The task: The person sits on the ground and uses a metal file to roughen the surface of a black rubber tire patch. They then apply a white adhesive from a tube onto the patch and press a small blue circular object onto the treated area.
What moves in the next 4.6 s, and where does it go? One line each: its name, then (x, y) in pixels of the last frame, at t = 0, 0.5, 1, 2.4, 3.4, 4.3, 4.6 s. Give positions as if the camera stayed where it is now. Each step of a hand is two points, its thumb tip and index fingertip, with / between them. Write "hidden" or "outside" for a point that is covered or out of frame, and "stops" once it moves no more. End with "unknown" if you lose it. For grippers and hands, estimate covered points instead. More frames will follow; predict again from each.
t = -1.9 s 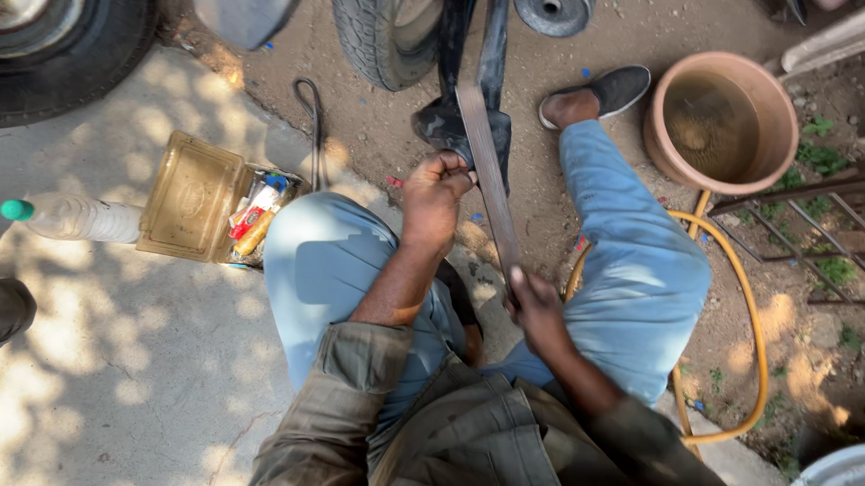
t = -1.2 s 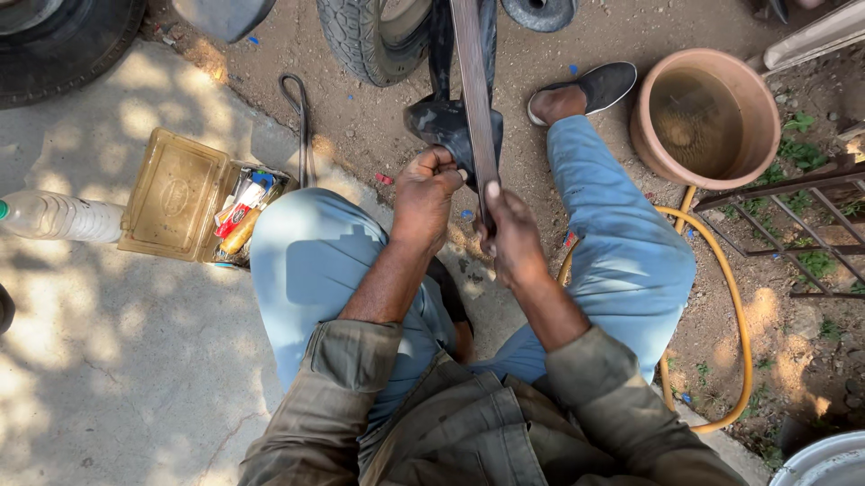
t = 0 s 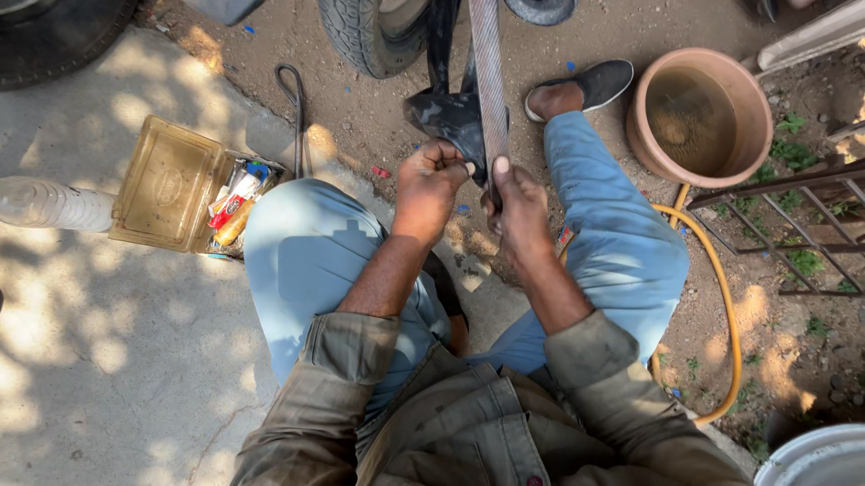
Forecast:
flat metal file: (489, 74) (482, 97) (508, 158) (545, 117) (501, 99) (492, 66) (496, 72)
black rubber inner tube: (453, 116) (452, 124) (451, 121) (477, 118) (527, 71) (526, 61) (519, 62)
left hand: (469, 169)/(466, 161) (470, 175)/(469, 164) (465, 173)/(451, 136) (422, 108)/(453, 111) (480, 61)/(492, 70) (486, 38)/(487, 48) (481, 47)/(483, 60)
right hand: (506, 178)/(494, 204) (498, 203)/(491, 224) (517, 246)/(504, 242) (523, 248)/(530, 241) (674, 269)/(666, 284) (799, 199)/(847, 187) (532, 178)/(552, 140)

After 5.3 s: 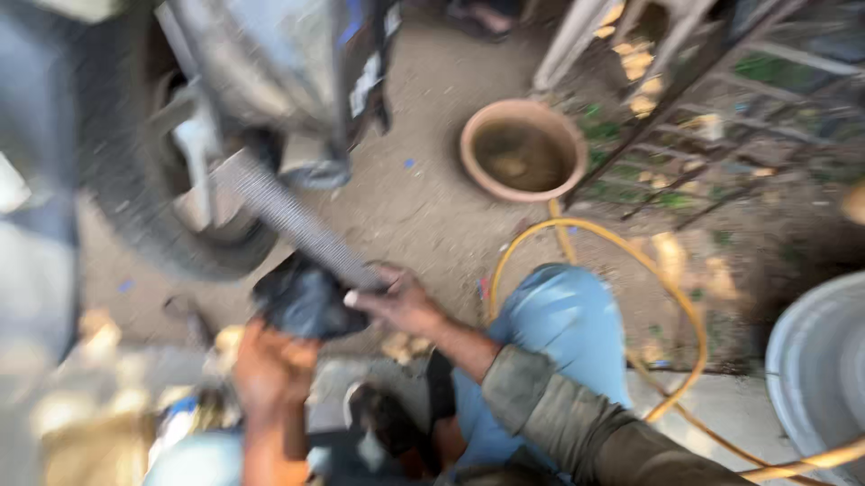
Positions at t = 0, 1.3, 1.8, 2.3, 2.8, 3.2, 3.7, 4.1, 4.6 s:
flat metal file: (305, 229) (356, 215) (346, 241) (326, 266) (322, 291) (358, 316) (346, 294) (291, 242) (286, 249)
black rubber inner tube: (305, 297) (317, 287) (302, 284) (282, 280) (276, 281) (270, 282) (281, 285) (288, 284) (288, 286)
left hand: (253, 319)/(283, 309) (281, 306)/(292, 288) (324, 321)/(295, 296) (307, 313)/(286, 292) (311, 309)/(296, 294) (303, 313)/(286, 294) (308, 317)/(296, 293) (316, 319)/(302, 297) (316, 318)/(305, 296)
right hand: (348, 297)/(345, 279) (372, 293)/(377, 286) (397, 295)/(399, 279) (407, 331)/(396, 300) (399, 356)/(387, 320) (424, 362)/(408, 330) (421, 343)/(407, 314) (359, 306)/(350, 275) (355, 314)/(346, 280)

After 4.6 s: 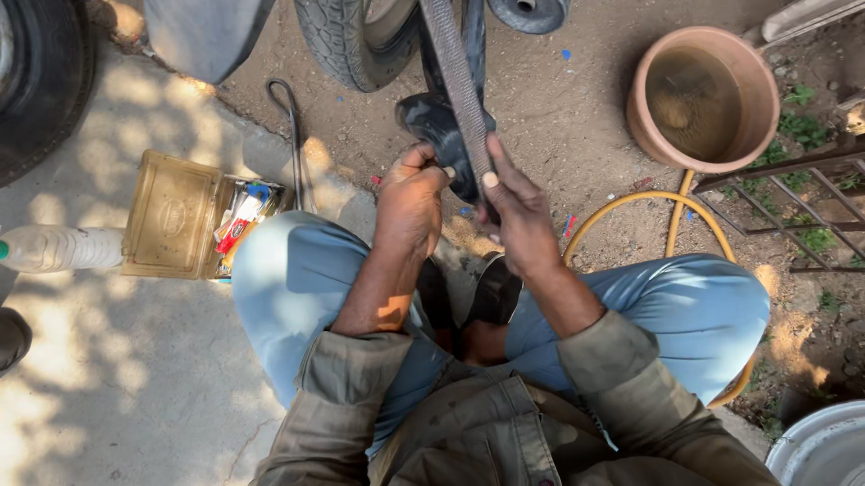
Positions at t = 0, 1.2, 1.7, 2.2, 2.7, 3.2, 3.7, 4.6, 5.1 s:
flat metal file: (459, 88) (482, 112) (469, 86) (470, 94) (471, 110) (473, 130) (482, 164) (489, 127) (478, 100)
right hand: (489, 195)/(492, 156) (514, 207)/(517, 169) (492, 182)/(497, 143) (498, 188)/(502, 150) (498, 206)/(501, 168) (509, 240)/(511, 202) (516, 261)/(517, 224) (515, 231)/(522, 188) (502, 204)/(510, 173)

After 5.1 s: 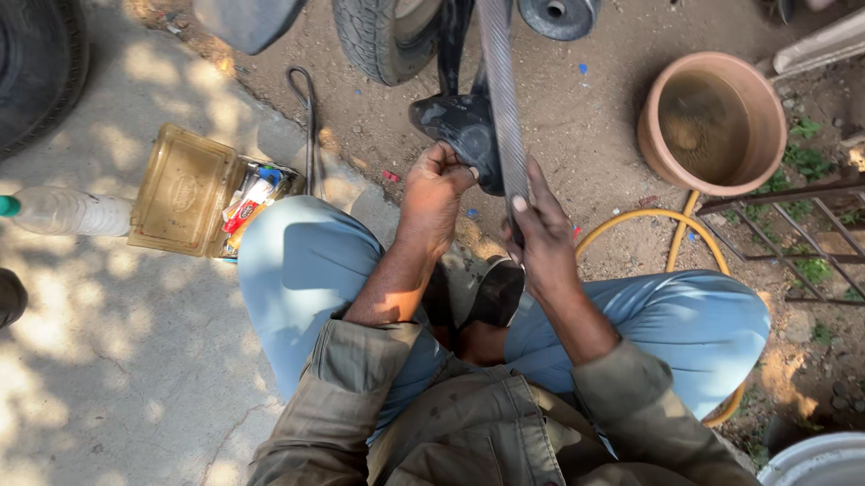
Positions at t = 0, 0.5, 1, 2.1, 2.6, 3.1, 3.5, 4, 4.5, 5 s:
flat metal file: (503, 101) (646, 182) (668, 137) (523, 165) (506, 181) (504, 175) (483, 131) (481, 104) (472, 95) (457, 85)
left hand: (476, 167)/(474, 150) (440, 134)/(453, 138) (448, 129)/(458, 135) (452, 128)/(465, 140) (464, 134)/(477, 144) (471, 139)/(483, 155) (467, 140)/(479, 148) (472, 138)/(482, 151) (466, 135)/(479, 151) (458, 138)/(470, 155)
right hand: (519, 205)/(527, 176) (633, 217)/(623, 210) (636, 232)/(589, 241) (530, 259)/(544, 220) (520, 260)/(530, 223) (518, 260)/(528, 223) (505, 231)/(516, 192) (502, 225)/(516, 184) (501, 208)/(515, 166) (489, 200)/(503, 157)

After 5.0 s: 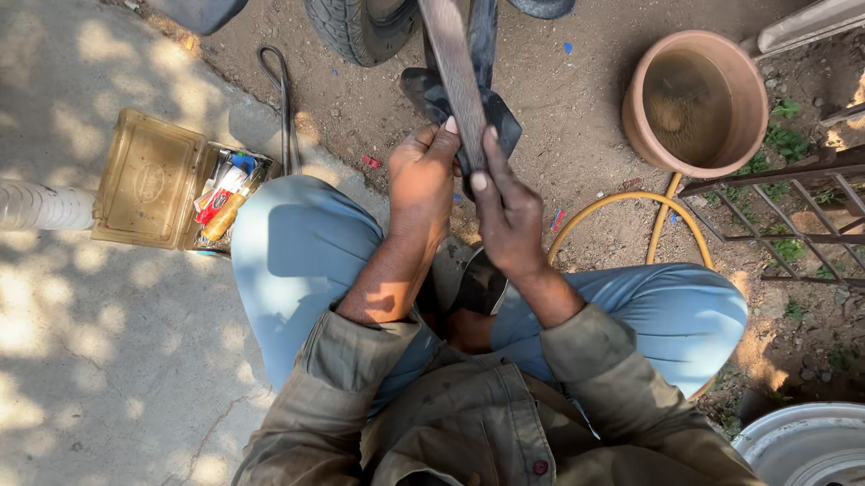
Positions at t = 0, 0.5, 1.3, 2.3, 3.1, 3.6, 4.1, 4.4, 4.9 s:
flat metal file: (457, 74) (474, 75) (489, 166) (474, 123) (498, 170) (484, 170) (477, 170) (470, 71) (491, 84)
right hand: (486, 194)/(501, 150) (490, 187)/(505, 145) (508, 262)/(519, 222) (496, 233)/(510, 192) (514, 264)/(523, 227) (505, 260)/(514, 222) (501, 261)/(509, 224) (489, 189)/(502, 147) (503, 202)/(514, 162)

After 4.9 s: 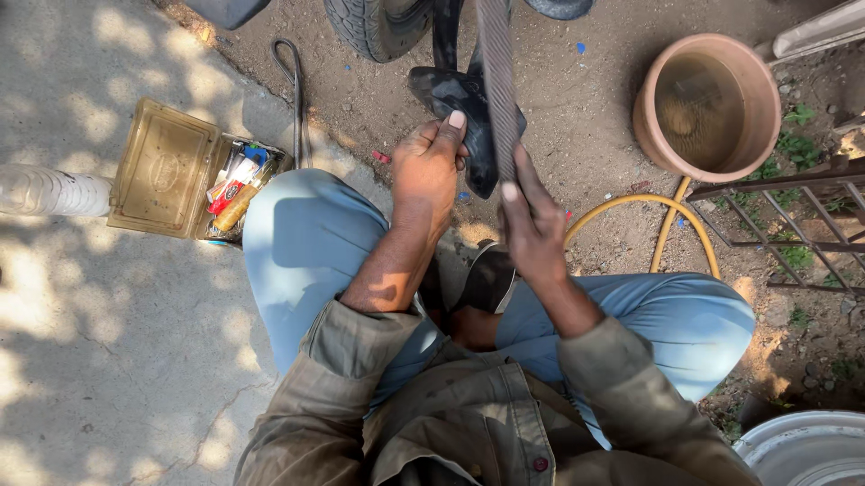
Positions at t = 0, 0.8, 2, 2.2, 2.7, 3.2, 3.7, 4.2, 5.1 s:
flat metal file: (499, 81) (476, 133) (495, 168) (509, 97) (517, 118) (523, 157) (469, 152) (627, 195) (507, 172)
black rubber inner tube: (468, 108) (457, 101) (462, 111) (468, 112) (468, 112) (463, 108) (450, 110) (467, 115) (459, 116)
left hand: (458, 117)/(466, 133) (443, 108)/(456, 128) (448, 118)/(464, 140) (448, 118)/(464, 144) (449, 116)/(462, 144) (451, 122)/(456, 145) (434, 125)/(438, 144) (464, 156)/(446, 110) (467, 166)/(464, 137)
right hand: (510, 200)/(522, 160) (496, 243)/(506, 204) (515, 267)/(523, 229) (515, 211)/(528, 172) (524, 233)/(535, 197) (530, 261)/(539, 226) (497, 253)/(510, 213) (622, 228)/(613, 219) (540, 262)/(524, 277)

